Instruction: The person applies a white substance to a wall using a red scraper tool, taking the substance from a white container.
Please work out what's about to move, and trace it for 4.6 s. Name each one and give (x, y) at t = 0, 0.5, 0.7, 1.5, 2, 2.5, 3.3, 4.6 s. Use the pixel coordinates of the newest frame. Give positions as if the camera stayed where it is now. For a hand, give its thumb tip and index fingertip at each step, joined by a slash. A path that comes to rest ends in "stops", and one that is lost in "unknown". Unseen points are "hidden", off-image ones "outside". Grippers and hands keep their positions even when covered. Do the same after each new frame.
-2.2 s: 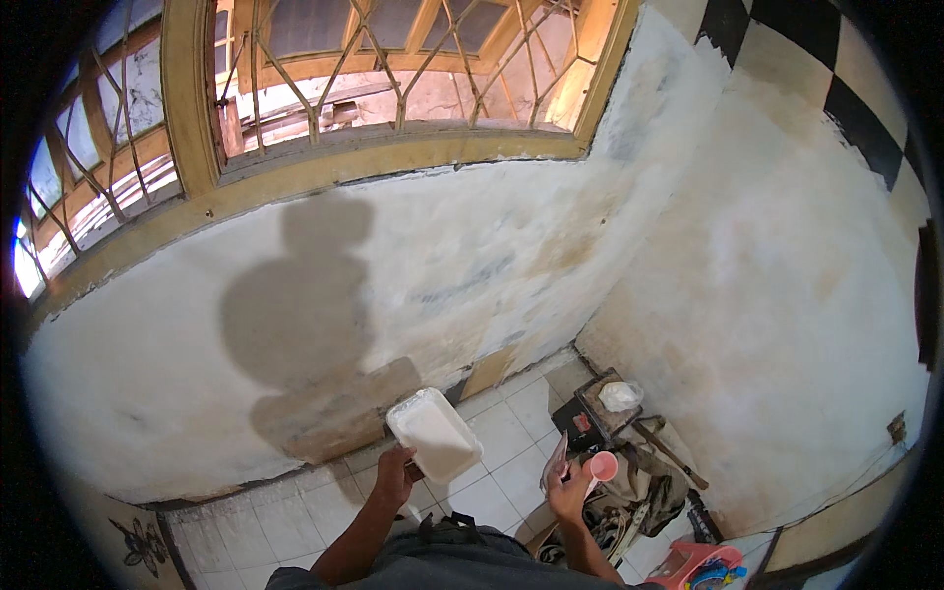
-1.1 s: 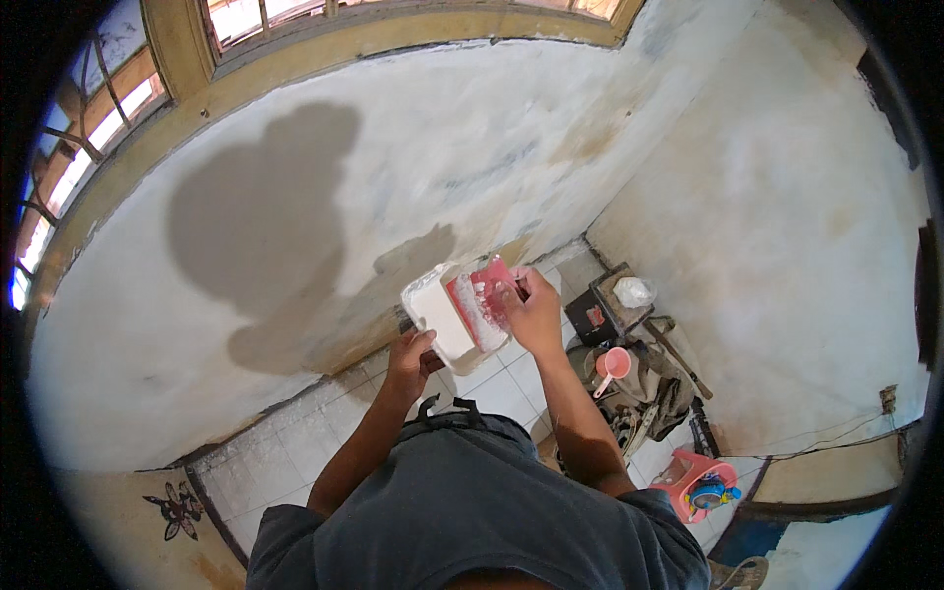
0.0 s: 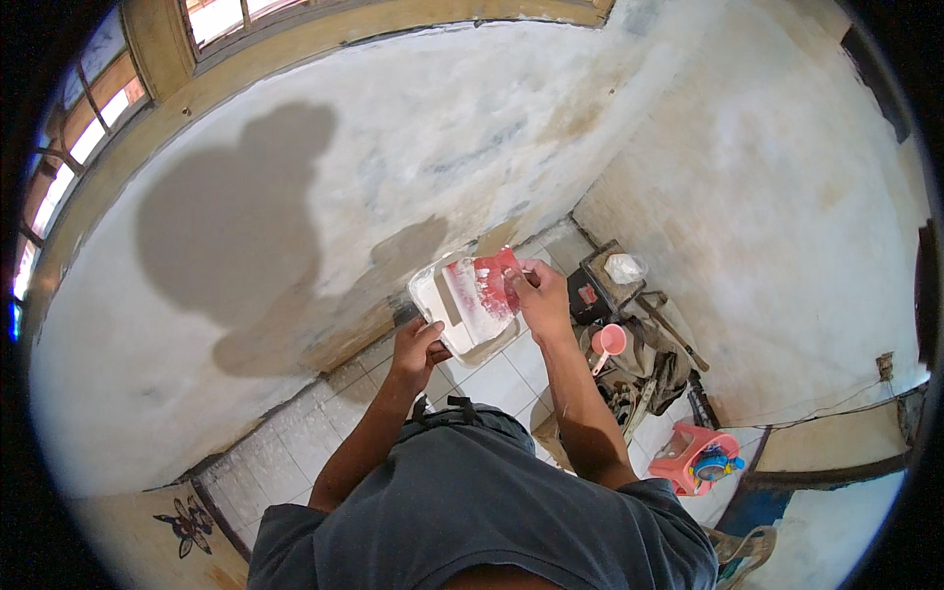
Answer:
white plastic container: (457, 308) (445, 316) (452, 319) (486, 307) (463, 312) (456, 327) (460, 323) (471, 330)
red plastic scraper: (487, 291) (492, 309) (495, 317) (524, 278) (498, 259) (485, 235) (483, 246) (511, 244)
left hand: (440, 324)/(444, 315) (433, 333)/(441, 322) (437, 337)/(447, 329) (476, 317)/(476, 313) (456, 323)/(453, 318) (448, 339)/(441, 336) (452, 335)/(448, 329) (466, 341)/(462, 337)
right hand: (512, 272)/(509, 268) (517, 299)/(517, 293) (516, 311)/(516, 305) (537, 280)/(535, 275) (505, 262)/(505, 258) (492, 227)/(492, 228) (485, 245)/(486, 240) (517, 247)/(517, 244)

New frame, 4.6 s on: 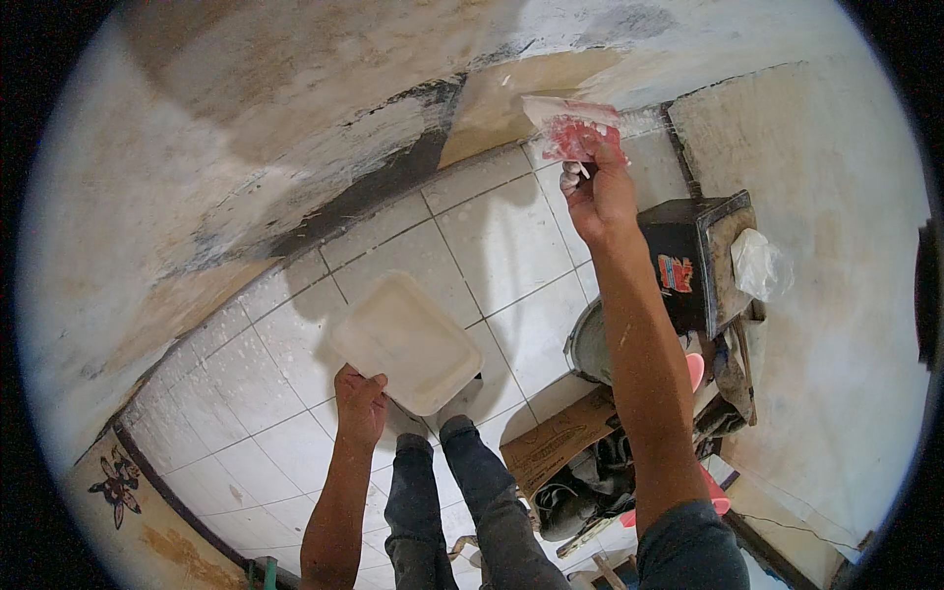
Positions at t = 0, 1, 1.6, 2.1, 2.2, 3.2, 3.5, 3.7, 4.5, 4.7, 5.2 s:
white plastic container: (406, 342) (404, 343) (411, 332) (409, 331) (413, 331) (392, 311) (391, 326) (392, 332) (352, 355) (352, 353) (371, 354)
red plastic scraper: (574, 130) (536, 81) (468, 283) (417, 322) (412, 325) (481, 171) (471, 129) (488, 154) (472, 168) (439, 192) (465, 168)
left hand: (383, 378)/(380, 357) (390, 376)/(385, 352) (389, 360)/(387, 343) (390, 356)/(391, 333) (392, 356)/(394, 332) (367, 346)/(366, 334) (369, 356)/(365, 345) (370, 364)/(368, 349) (336, 384)/(333, 373) (335, 385)/(334, 374) (346, 384)/(345, 369)
right hand: (589, 144)/(590, 137) (520, 98)/(536, 95) (503, 300)/(509, 283) (453, 317)/(460, 299) (449, 319)/(457, 300) (495, 186)/(495, 179) (495, 114)/(488, 109) (519, 168)/(515, 161) (506, 188)/(503, 173) (456, 194)/(454, 183) (492, 188)/(492, 170)

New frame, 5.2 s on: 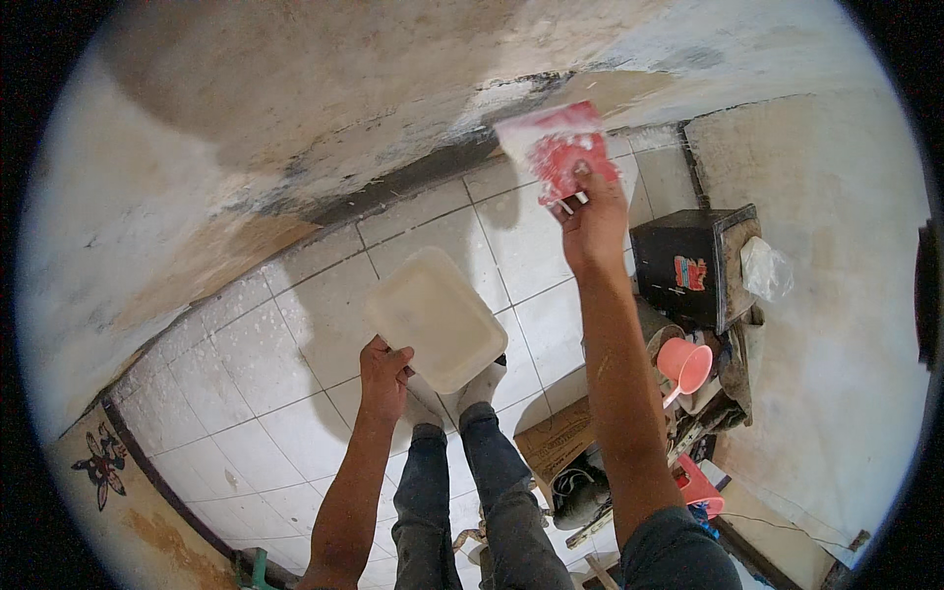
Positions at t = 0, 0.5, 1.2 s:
white plastic container: (435, 319) (450, 294) (423, 324)
red plastic scraper: (559, 149) (606, 86) (454, 194)
left hand: (406, 348)/(405, 333) (422, 323)/(423, 305) (398, 345)/(397, 329)
right hand: (583, 168)/(580, 154) (639, 100)/(633, 88) (445, 242)/(456, 222)

